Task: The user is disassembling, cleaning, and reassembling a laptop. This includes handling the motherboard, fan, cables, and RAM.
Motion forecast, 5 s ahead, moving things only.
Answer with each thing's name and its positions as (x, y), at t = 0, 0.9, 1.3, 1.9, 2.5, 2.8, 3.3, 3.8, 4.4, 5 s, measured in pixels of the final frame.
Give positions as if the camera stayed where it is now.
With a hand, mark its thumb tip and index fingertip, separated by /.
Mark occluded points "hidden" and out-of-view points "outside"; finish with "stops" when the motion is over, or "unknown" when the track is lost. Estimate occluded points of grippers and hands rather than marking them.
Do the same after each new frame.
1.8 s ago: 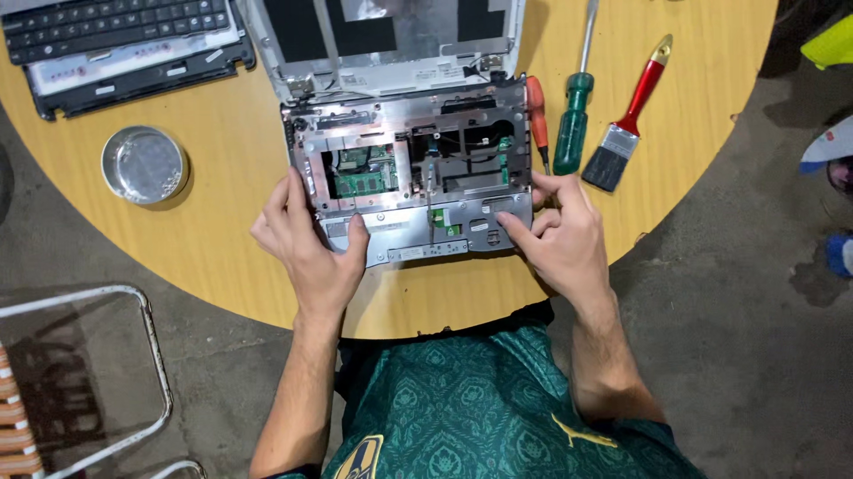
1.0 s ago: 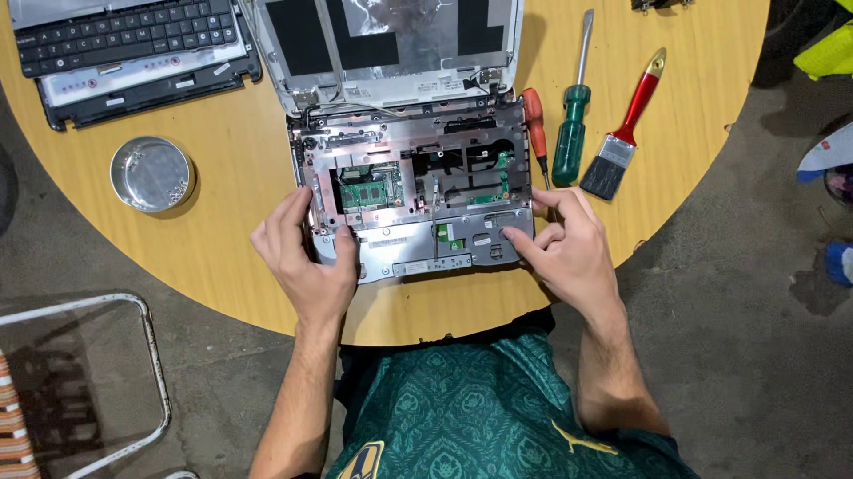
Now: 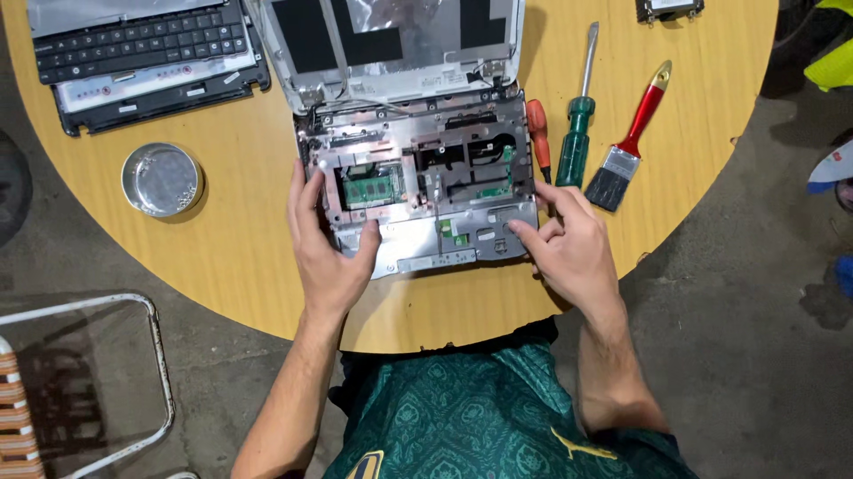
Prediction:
laptop palmrest frame: (421, 186) (428, 179) (427, 176) (423, 173) (417, 170) (414, 166) (412, 165) (420, 165) (424, 169) (439, 177)
orange-handled screwdriver: (545, 172) (545, 172) (554, 191) (638, 210) (594, 179) (580, 167) (724, 144) (615, 170) (547, 186) (552, 227)
red-handled paintbrush: (629, 140) (642, 153) (641, 141) stops
left hand: (371, 223)/(320, 172) (368, 195)/(352, 162) (363, 195)/(353, 157) (367, 199)/(365, 181) (366, 198)/(361, 180) (362, 193)/(358, 179) (368, 199)/(361, 186) (370, 197)/(364, 190) (349, 170)/(298, 128) (350, 192)/(260, 148)
right hand: (519, 223)/(539, 185) (638, 166)/(652, 161) (554, 222)/(567, 228) (600, 238)/(597, 236) (550, 191)/(547, 175) (542, 178)/(541, 160) (663, 155)/(666, 146) (603, 202)/(600, 184) (553, 218)/(554, 193) (537, 218)/(581, 185)

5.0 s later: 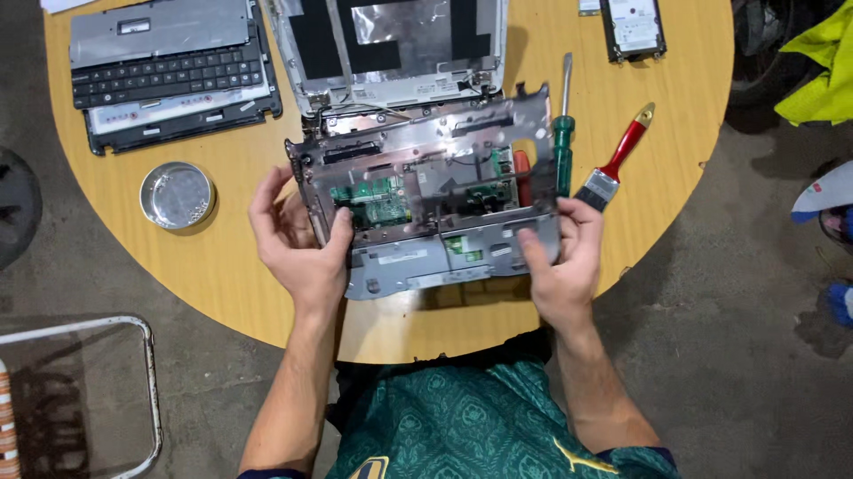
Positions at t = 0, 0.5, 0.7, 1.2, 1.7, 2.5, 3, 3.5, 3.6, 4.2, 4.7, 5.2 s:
laptop palmrest frame: (429, 196) (510, 186) (532, 176) (589, 130) (643, 146) (616, 184) (640, 184) (667, 188) (677, 192) (699, 194) (708, 180) (667, 167)
red-handled paintbrush: (613, 165) (613, 165) (613, 165) (683, 205) outside outside outside outside (796, 236) (709, 214) (689, 228) (669, 257)
left hand: (350, 208)/(273, 169) (370, 173)/(399, 181) (393, 156)/(420, 172) (462, 114)/(484, 134) (550, 110)/(559, 134) (529, 131)/(520, 164) (557, 139)/(546, 169) (569, 146)/(559, 171) (580, 150)/(575, 169) (585, 159)/(578, 181) (577, 150)/(604, 174) (548, 164)/(616, 180)
right hand: (518, 234)/(556, 204) (694, 214)/(678, 185) (667, 190)/(684, 131) (705, 227)/(724, 214) outside outside outside outside (800, 286)/(840, 263) (717, 265)/(754, 237) (750, 267)/(728, 243) (722, 274)/(696, 260)

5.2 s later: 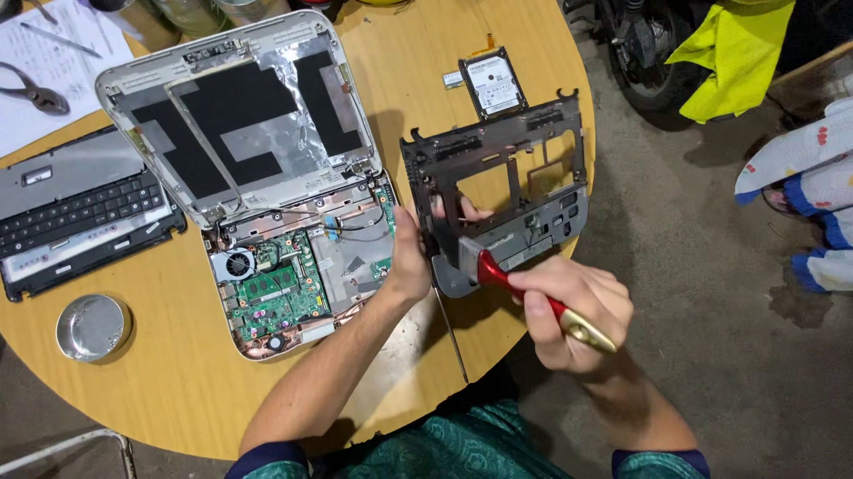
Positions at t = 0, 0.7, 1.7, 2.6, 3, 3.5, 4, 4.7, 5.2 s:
laptop palmrest frame: (503, 194) (501, 188) (491, 178) (484, 171) (480, 170) (483, 170) (483, 170) (479, 174) (463, 172)
red-handled paintbrush: (507, 278) (507, 301) (504, 309) (556, 263) (579, 245) (537, 278) (507, 324) (580, 245) (637, 228)
left hand: (395, 210)/(469, 212) (393, 208)/(457, 214) (384, 194)/(441, 218) (409, 177)/(441, 193) (403, 173)/(438, 199) (404, 174)/(439, 201) (405, 174)/(439, 199) (399, 172)/(430, 194) (376, 163)/(408, 194)
right hand: (529, 290)/(514, 279) (533, 320)/(519, 318) (531, 315)/(518, 317) (598, 275)/(577, 264) (604, 265)/(591, 255) (583, 297)/(561, 288) (525, 311)/(513, 314) (619, 243)/(604, 237) (653, 232)/(643, 225)

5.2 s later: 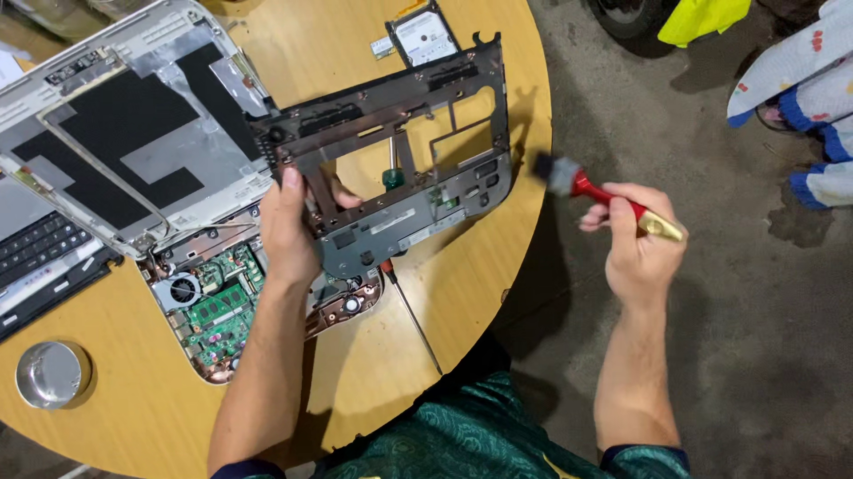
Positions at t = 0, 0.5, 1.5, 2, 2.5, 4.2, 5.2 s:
laptop palmrest frame: (393, 162) (388, 163) (375, 164) (350, 160) (282, 193) (329, 290) (309, 383)
red-handled paintbrush: (597, 194) (620, 192) (446, 313) (545, 220) (534, 199) (447, 181) (447, 181)
left hand: (288, 171)/(337, 197) (283, 167)/(331, 195) (278, 173)/(323, 195) (259, 178)/(317, 200) (163, 238)/(244, 253) (342, 383)/(293, 316) (306, 456)/(287, 413)
right hand: (614, 198)/(604, 190) (626, 209)/(619, 195) (493, 291)/(463, 291) (572, 242)/(557, 225) (526, 234)/(520, 217) unknown

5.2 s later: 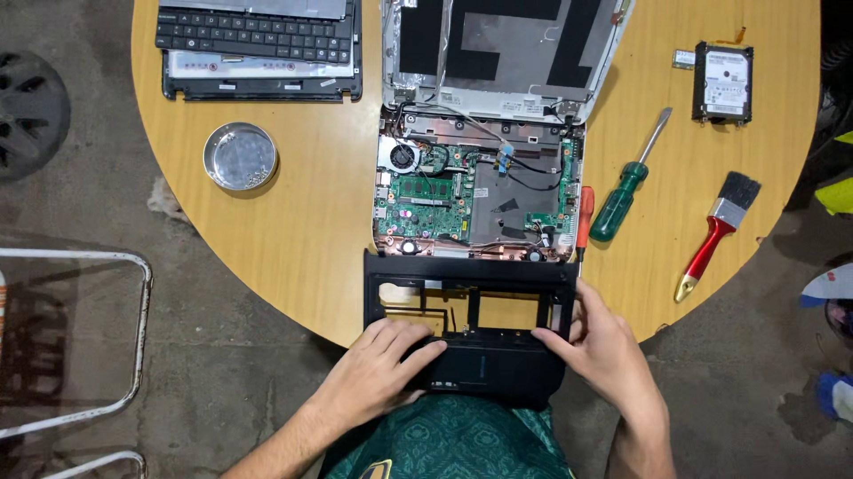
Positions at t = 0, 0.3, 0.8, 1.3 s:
laptop palmrest frame: (469, 329) (472, 319) stops
left hand: (421, 386)/(440, 342) (436, 382)/(435, 330) (416, 172)/(420, 155) (387, 126)/(395, 125)
right hand: (540, 335)/(561, 283) (547, 325)/(577, 273) (512, 307)/(528, 270) (491, 379)/(447, 327)

